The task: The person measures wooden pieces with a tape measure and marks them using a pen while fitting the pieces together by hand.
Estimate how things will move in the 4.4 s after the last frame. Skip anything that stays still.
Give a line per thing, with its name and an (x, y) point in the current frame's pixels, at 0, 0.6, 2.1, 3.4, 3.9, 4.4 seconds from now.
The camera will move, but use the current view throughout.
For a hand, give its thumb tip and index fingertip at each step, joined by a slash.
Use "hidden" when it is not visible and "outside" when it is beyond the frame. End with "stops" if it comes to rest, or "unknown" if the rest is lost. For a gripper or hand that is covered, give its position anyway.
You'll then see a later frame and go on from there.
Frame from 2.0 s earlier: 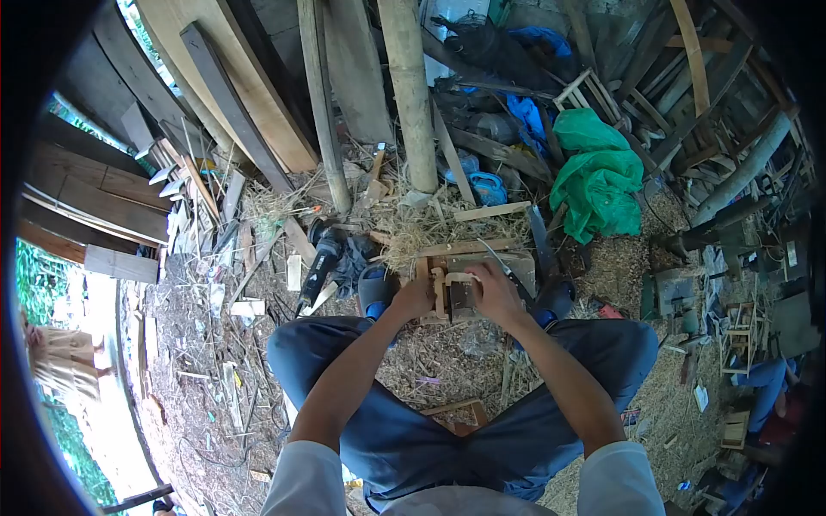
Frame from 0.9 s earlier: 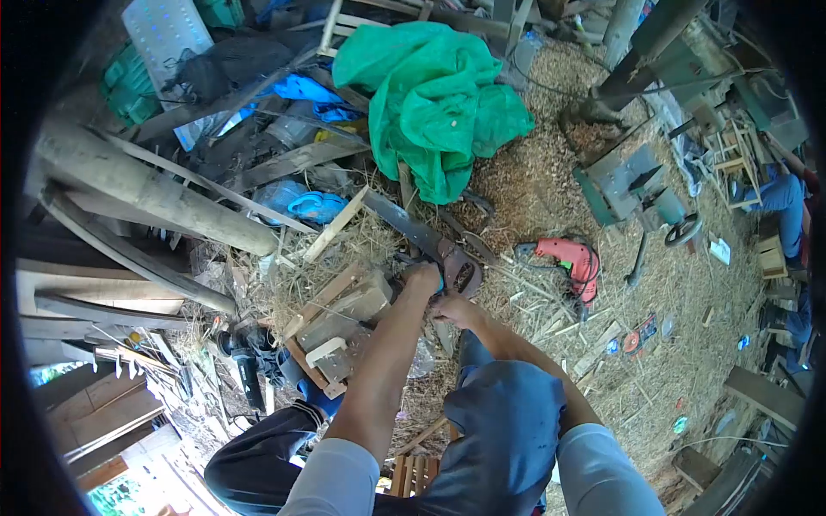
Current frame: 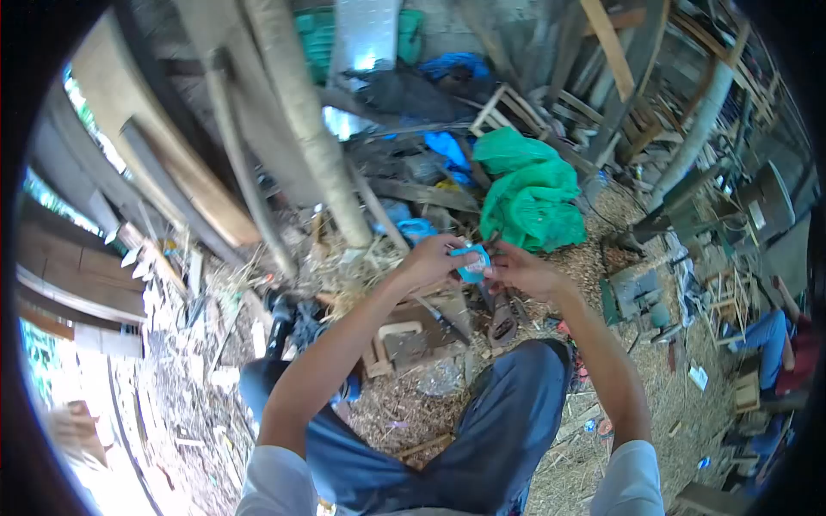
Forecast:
pink and blue tape measure: (471, 263) (366, 293) (397, 312) (388, 310) stops
small pale U-shaped wooden piece: (400, 328) (400, 328) (329, 278) (333, 263) (324, 264) (337, 258)
left hand: (475, 257)/(465, 252) (349, 287)/(352, 289) (321, 264)/(327, 257) (316, 259)/(323, 238) (308, 257)/(320, 237) (324, 265)/(326, 239)
right hand: (487, 263)/(484, 252) (345, 312)/(366, 281) (383, 295)/(383, 300) (377, 293)/(382, 291) stops

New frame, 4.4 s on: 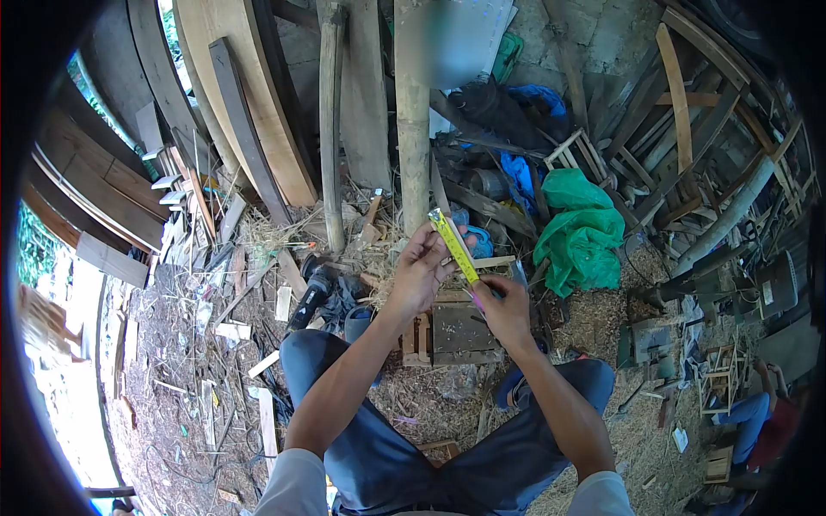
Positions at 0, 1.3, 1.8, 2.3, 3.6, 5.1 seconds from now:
pink and blue tape measure: (481, 298) (488, 291) (490, 288) (486, 301) (452, 275) (407, 252)
small pale U-shaped wooden piece: (454, 239) (460, 243) (457, 247) (464, 249) (504, 257) (484, 241)
left hand: (444, 241)/(448, 218) (434, 231)/(444, 226) (433, 233)/(440, 232) (472, 264)/(477, 255) (497, 306)/(499, 297) (442, 244)/(432, 238)
right hand: (478, 284)/(478, 283) (479, 283)/(482, 276) (478, 281)/(482, 266) (484, 281)/(480, 286) (516, 251)/(518, 247) (516, 255)/(514, 239)

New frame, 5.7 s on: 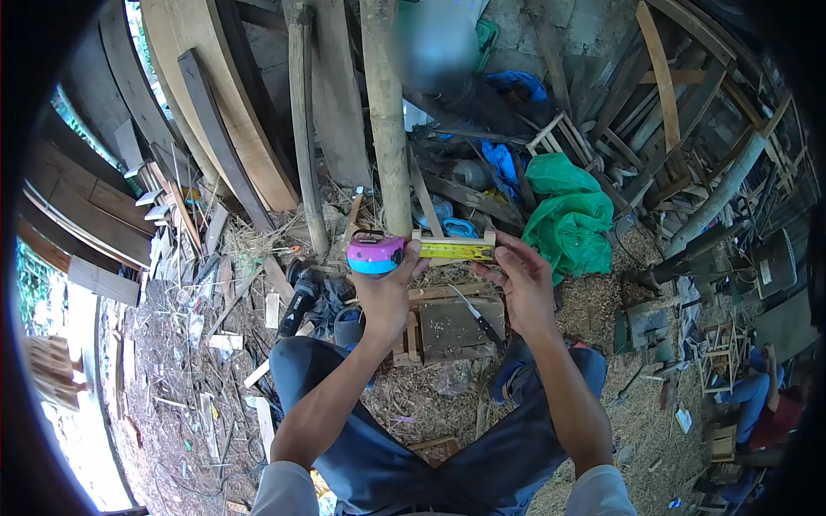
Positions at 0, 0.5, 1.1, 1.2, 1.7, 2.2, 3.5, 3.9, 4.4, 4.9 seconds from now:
pink and blue tape measure: (377, 254) (376, 254) (377, 255) (376, 256) (357, 296) (353, 321) (350, 255) (360, 256) (361, 262) (358, 263)
small pale U-shaped wooden piece: (454, 240) (454, 240) (454, 241) (451, 242) (408, 288) (394, 320) (438, 250) (446, 254) stops
black pen: hidden hidden hidden hidden hidden (422, 363) (586, 256) (577, 273) (554, 281) (549, 290)
left hand: (413, 244)/(400, 240) (413, 244)/(401, 241) (413, 244)/(403, 242) (413, 246)/(403, 243) (380, 292)/(367, 291) (372, 319)/(355, 316) (389, 249)/(379, 243) (401, 251)/(390, 243) (402, 257)/(392, 248) (400, 256)/(386, 249)
right hand: (501, 248)/(492, 233) (504, 250)/(492, 237) (493, 253)/(488, 237) (491, 253)/(485, 238) (436, 321)/(439, 326) (423, 365)/(445, 348) (533, 259)/(530, 248) (534, 258)/(524, 253) (509, 270)/(512, 253) (498, 275)/(505, 260)

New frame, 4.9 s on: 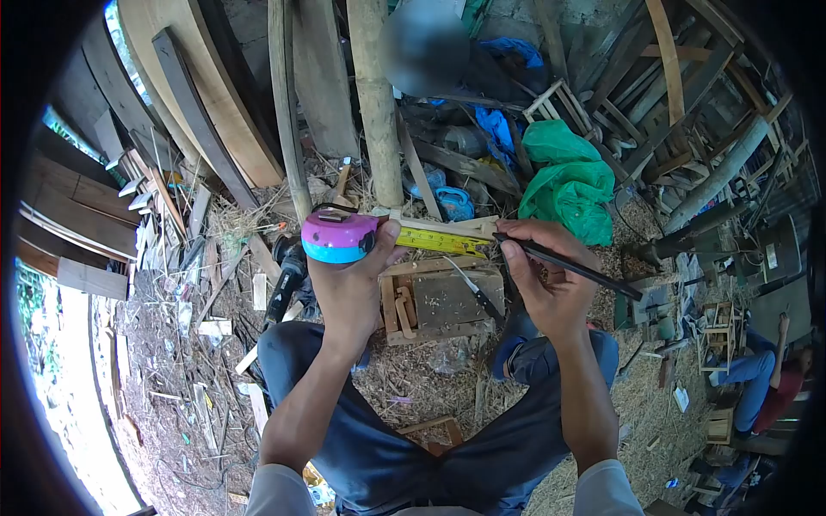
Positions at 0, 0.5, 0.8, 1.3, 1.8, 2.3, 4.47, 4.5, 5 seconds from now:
left hand: (390, 225)/(373, 217) (393, 227)/(356, 213) (394, 228)/(368, 217) (391, 226)/(378, 221) (393, 230)/(355, 212) (396, 227)/(383, 220) stops

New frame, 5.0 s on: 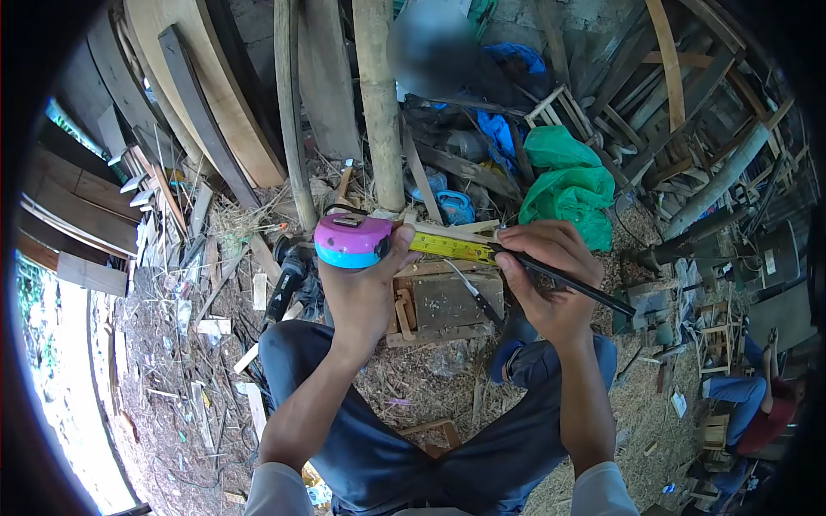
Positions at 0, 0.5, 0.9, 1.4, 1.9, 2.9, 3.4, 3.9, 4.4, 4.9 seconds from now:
black pen: (563, 277) (557, 279) (557, 278) (558, 280) (555, 280) (551, 280) (548, 280) (548, 280) stops
left hand: (404, 231)/(392, 223) (410, 232)/(396, 226) (410, 230)/(397, 224) (412, 235)/(398, 228) (415, 235)/(400, 227) (414, 236)/(400, 228) (419, 237)/(403, 232) stops

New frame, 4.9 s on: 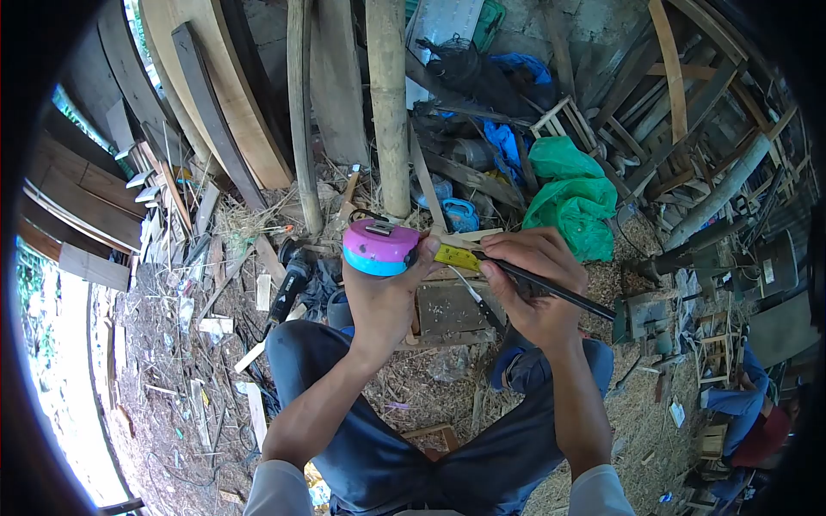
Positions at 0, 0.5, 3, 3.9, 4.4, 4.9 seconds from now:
small pale U-shaped wooden piece: (466, 243) (465, 242) (464, 244) (464, 245) (464, 246) (481, 251)
black pen: (546, 284) (544, 282) hidden (537, 282) (536, 281) (540, 302)
left hand: (430, 240)/(420, 238) (431, 240)/(421, 239) (443, 249)/(421, 242) stops

